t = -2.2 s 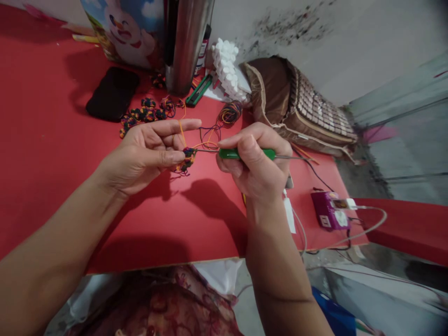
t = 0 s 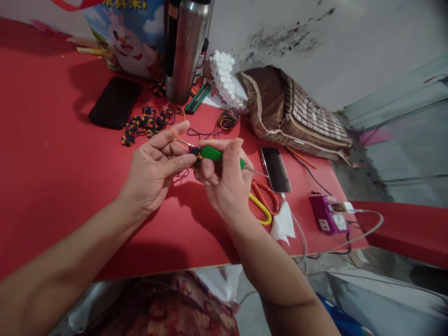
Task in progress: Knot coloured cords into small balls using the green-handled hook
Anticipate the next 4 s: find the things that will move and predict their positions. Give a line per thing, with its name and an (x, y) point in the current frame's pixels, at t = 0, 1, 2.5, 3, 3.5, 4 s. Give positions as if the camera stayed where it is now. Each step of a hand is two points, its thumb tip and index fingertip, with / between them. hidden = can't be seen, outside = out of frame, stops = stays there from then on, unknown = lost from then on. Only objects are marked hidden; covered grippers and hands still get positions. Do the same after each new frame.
green-handled crochet hook: (222, 157) (218, 154) (209, 156) (216, 153) (205, 153) (204, 153)
small knotted piece of multicoloured cord with loose strands: (196, 155) (192, 150) (186, 152) (194, 149) (186, 152) (184, 152)
left hand: (202, 156)/(188, 125) (203, 158)/(183, 114) (190, 148)/(178, 109) (196, 152)/(182, 122) (192, 145)/(182, 118) (188, 151)/(180, 122)
right hand: (232, 129)/(202, 144) (236, 119)/(196, 145) (213, 134)/(192, 150) (228, 125)/(201, 138) (222, 123)/(191, 144) (215, 128)/(190, 145)

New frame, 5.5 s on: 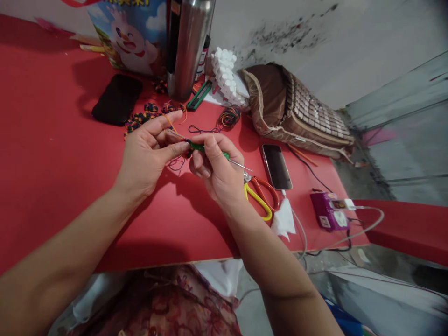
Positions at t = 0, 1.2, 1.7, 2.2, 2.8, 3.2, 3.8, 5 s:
green-handled crochet hook: (209, 151) (209, 152) (210, 152) (210, 153) (211, 155) (211, 155) (211, 156) (215, 144)
small knotted piece of multicoloured cord with loose strands: (187, 148) (181, 142) (180, 141) (178, 139) (174, 137) (171, 137) (165, 134) (181, 140)
left hand: (193, 145)/(184, 115) (184, 141)/(175, 114) (181, 139)/(174, 115) (183, 139)/(173, 111) (180, 137)/(171, 108) (176, 136)/(169, 107) (168, 134)/(174, 108) (191, 138)/(181, 107)
right hand: (204, 130)/(193, 142) (200, 141)/(195, 137) (203, 140)/(195, 136) (203, 142)/(194, 137) (201, 144)/(193, 138) (201, 145)/(193, 138) (200, 147)/(191, 142) (217, 124)/(202, 132)

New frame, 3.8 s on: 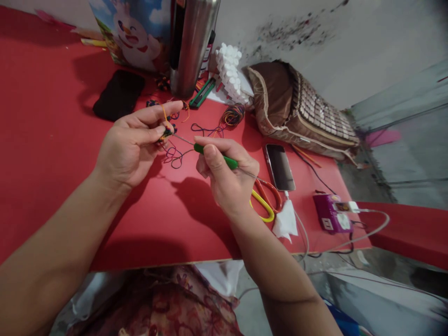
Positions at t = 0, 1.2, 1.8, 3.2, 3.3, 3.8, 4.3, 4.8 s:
green-handled crochet hook: (216, 156) (219, 143) (231, 145) (236, 149) (238, 151) (238, 150) (230, 143) (230, 147)
small knotted piece of multicoloured cord with loose strands: (167, 132) (184, 139) (179, 140) (177, 149) (176, 148) (178, 150) (187, 140) (190, 146)
left hand: (170, 132)/(178, 106) (194, 136)/(185, 104) (189, 135)/(193, 111) (189, 138)/(205, 125) (188, 137)/(204, 124) (193, 141)/(209, 127) (199, 136)/(192, 111) (199, 148)/(192, 111)
right hand: (204, 146)/(195, 141) (222, 123)/(206, 130) (229, 126)/(215, 133) (234, 128)/(218, 142) (232, 129)/(219, 142) (237, 125)/(220, 141) (230, 119)/(217, 130) (227, 123)/(212, 134)

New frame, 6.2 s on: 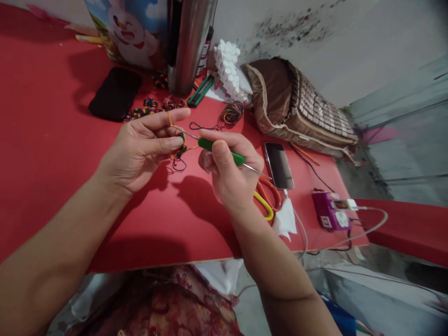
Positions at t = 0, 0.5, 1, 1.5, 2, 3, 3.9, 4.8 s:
green-handled crochet hook: (221, 151) (233, 152) (226, 146) (224, 150) (220, 147) (209, 158) (228, 154) (223, 153)
small knotted piece of multicoloured cord with loose strands: (180, 144) (168, 152) (185, 145) (184, 155) (182, 152) (187, 150) (162, 147) (188, 150)
left hand: (189, 146)/(186, 110) (176, 151)/(197, 127) (199, 155)/(197, 124) (195, 156)/(200, 125) (194, 155)/(198, 115) (197, 143)/(190, 118) (174, 137)/(183, 121) (196, 143)/(192, 118)
right hand: (213, 135)/(201, 133) (223, 134)/(213, 140) (224, 122)/(208, 132) (228, 120)/(205, 146) (221, 124)/(204, 136) (199, 155)/(192, 138) (219, 138)/(201, 138) (216, 138)/(202, 139)

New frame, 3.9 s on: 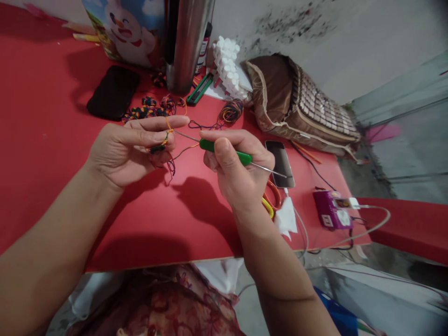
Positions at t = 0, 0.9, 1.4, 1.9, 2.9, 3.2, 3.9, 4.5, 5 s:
green-handled crochet hook: (225, 152) (221, 151) (224, 152) (229, 154) (228, 156) (228, 156) (225, 158) (224, 161) (224, 156)
small knotted piece of multicoloured cord with loose strands: (160, 146) (186, 149) (170, 147) (155, 149) (157, 151) (155, 150) (151, 149) (149, 151) (168, 157)
left hand: (171, 135)/(181, 119) (194, 141)/(190, 115) (178, 138)/(184, 121) (162, 140)/(178, 130) (165, 144)/(186, 131) (163, 143)/(187, 131) (160, 141)/(185, 132) (157, 143)/(183, 136) (169, 149)/(195, 127)
right hand: (216, 136)/(199, 136) (214, 136)/(199, 137) (218, 136)/(201, 135) (218, 136)/(201, 141) (214, 140)/(201, 143) (213, 141)/(200, 146) (208, 142)/(195, 146) (204, 145)/(193, 153) (213, 141)/(196, 142)

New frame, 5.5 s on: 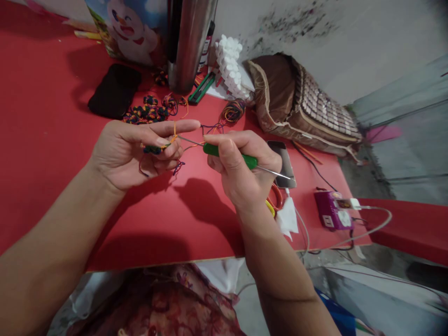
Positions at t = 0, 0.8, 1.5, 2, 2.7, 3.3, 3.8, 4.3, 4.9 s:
green-handled crochet hook: (230, 155) (230, 148) (229, 146) (219, 153) (224, 152) (231, 152) (214, 152) (232, 145) (216, 153)
small knotted piece of multicoloured cord with loose strands: (157, 148) (185, 156) (187, 148) (185, 154) (170, 152) (159, 156) (183, 165) (193, 155) (188, 151)
left hand: (168, 140)/(195, 126) (200, 149)/(201, 117) (199, 138)/(194, 118) (197, 139)/(189, 116) (183, 142)/(190, 124) (174, 145)/(190, 131) (211, 153)/(200, 138) (205, 162)/(206, 138) (201, 158)/(200, 134)
right hand: (219, 140)/(200, 143) (225, 127)/(210, 135) (226, 124)/(211, 133) (213, 135)/(199, 140) (217, 135)/(201, 138) (223, 131)/(209, 139) (199, 140)/(198, 143) (215, 128)/(211, 132) (194, 149)/(194, 141)

